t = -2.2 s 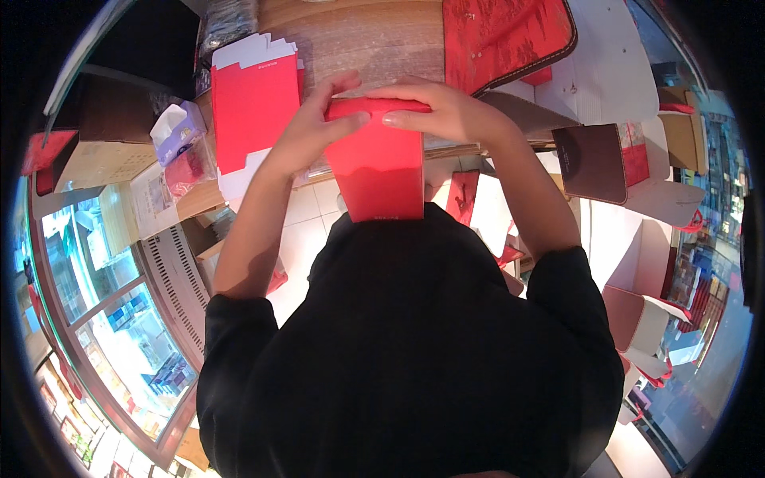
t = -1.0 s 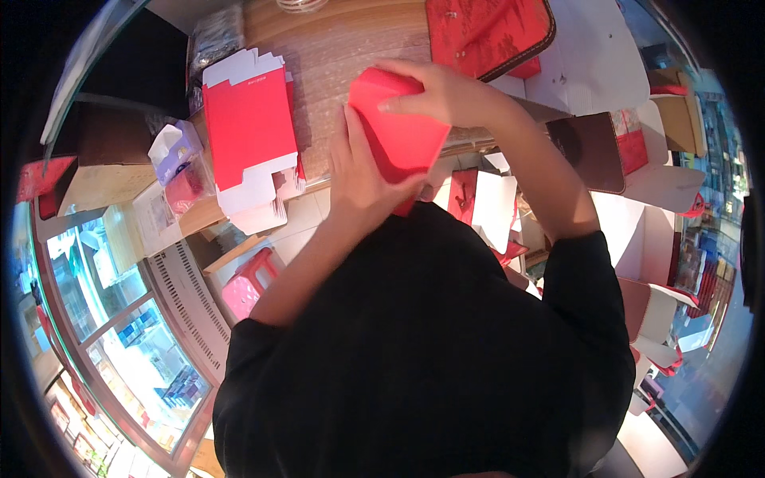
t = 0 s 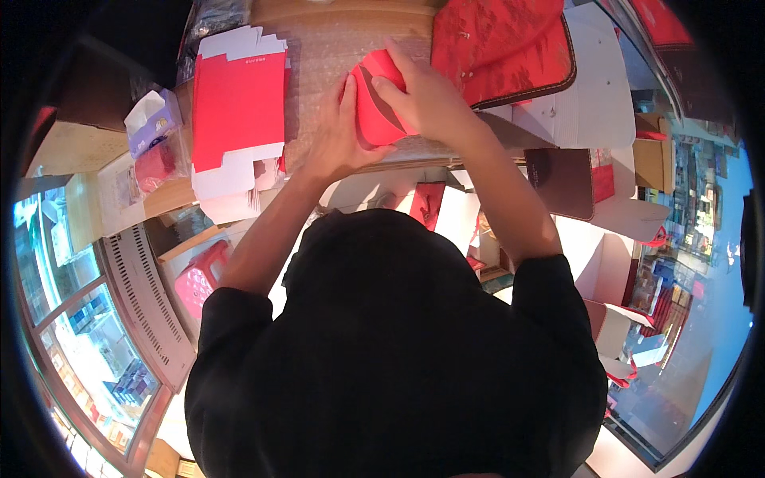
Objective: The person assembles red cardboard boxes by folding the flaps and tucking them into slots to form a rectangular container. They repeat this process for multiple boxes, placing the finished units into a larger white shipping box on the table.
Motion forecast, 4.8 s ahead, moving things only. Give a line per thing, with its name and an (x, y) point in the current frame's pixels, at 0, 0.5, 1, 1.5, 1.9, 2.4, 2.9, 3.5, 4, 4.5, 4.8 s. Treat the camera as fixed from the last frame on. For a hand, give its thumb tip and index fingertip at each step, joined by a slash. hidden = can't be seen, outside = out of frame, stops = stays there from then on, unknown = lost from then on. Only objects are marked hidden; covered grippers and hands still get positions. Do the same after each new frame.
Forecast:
left hand: (388, 149)/(352, 76) (393, 139)/(346, 75) (398, 127)/(359, 64) (392, 129)/(351, 68) (378, 125)/(345, 65) (349, 91)/(362, 71) (349, 86)/(364, 66) (343, 98)/(347, 82) (347, 107)/(350, 88) (363, 116)/(356, 86) (386, 111)/(396, 71)
right hand: (375, 87)/(391, 43) (366, 81)/(383, 47) (364, 90)/(377, 62) (398, 119)/(397, 83) (402, 117)/(403, 88) (412, 113)/(410, 92) (413, 112)/(421, 96) (411, 111)/(417, 97) (417, 111)/(421, 99) (398, 122)/(425, 93) (398, 121)/(425, 94)

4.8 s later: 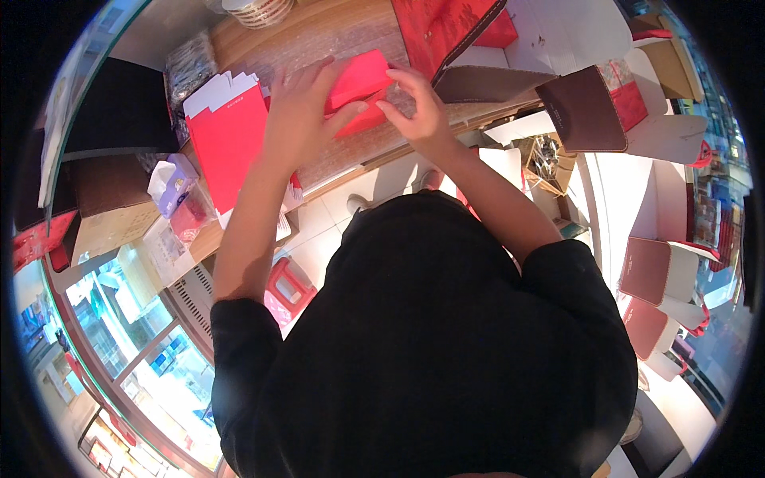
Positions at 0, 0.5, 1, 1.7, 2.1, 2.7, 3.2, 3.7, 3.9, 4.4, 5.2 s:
left hand: (358, 105)/(349, 64) (353, 92)/(361, 59) (348, 92)/(358, 57) (355, 96)/(364, 63) (353, 97)/(363, 64) (351, 100)/(363, 67) (348, 101)/(362, 67) (356, 107)/(361, 67) (361, 110)/(361, 68) (364, 121)/(288, 80) (386, 112)/(306, 69)
right hand: (379, 107)/(392, 72) (351, 110)/(373, 49) (356, 108)/(368, 52) (357, 111)/(371, 54) (358, 113)/(372, 54) (364, 110)/(372, 51) (371, 109)/(372, 55) (383, 98)/(371, 78) (383, 101)/(374, 82) (372, 110)/(363, 73) (323, 75)/(329, 32)

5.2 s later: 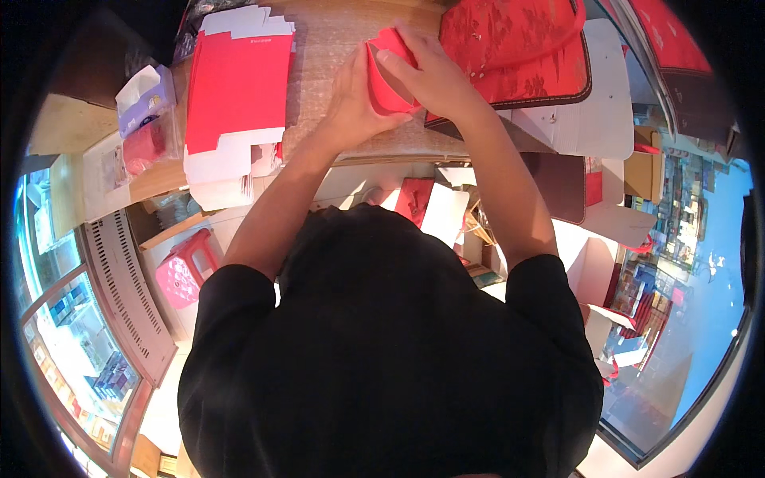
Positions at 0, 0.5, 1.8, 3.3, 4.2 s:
small red cardboard gift box: (392, 75) (400, 79) (387, 84) (389, 77) (416, 75)
left hand: (407, 121)/(362, 46) (420, 124)/(374, 51) (399, 124)/(396, 107) (411, 123)/(395, 74) (377, 140)/(373, 75)
right hand: (384, 61)/(403, 27) (391, 56)/(408, 28) (379, 61)/(399, 31) (364, 77)/(396, 28) (465, 96)/(488, 67)

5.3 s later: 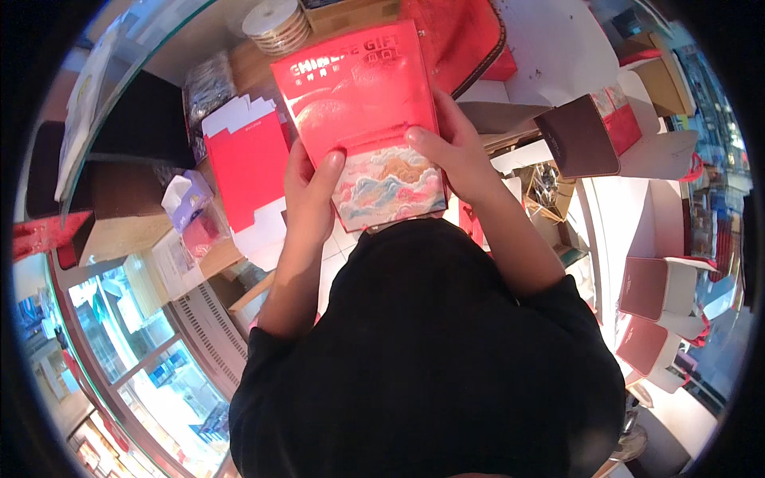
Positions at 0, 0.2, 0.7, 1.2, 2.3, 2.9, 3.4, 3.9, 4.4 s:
small red cardboard gift box: (365, 129) (396, 130) (538, 185) (598, 120) (499, 52) (487, 68) (472, 73) (492, 64) (484, 60)
large red and brown gift carrier with white lining: (484, 57) (484, 57) (484, 57) (484, 57) (504, 65) (510, 63) (498, 65) (495, 54) (495, 54)
left hand: (337, 150)/(328, 126) (361, 163)/(345, 127) (487, 231)/(487, 141) (558, 119)/(562, 43) (485, 13)/outside (470, 3)/outside (386, 10)/(390, 7) (467, 97)/(441, 76) (490, 98)/(474, 53)
right hand: (403, 132)/(412, 84) (433, 152)/(442, 95) (556, 226)/(585, 130) (638, 148)/(651, 120) (515, 43)/(507, 22) (480, 44)/(486, 36) (477, 39)/(486, 36) (533, 62)/(530, 46) (524, 82)/(523, 59)

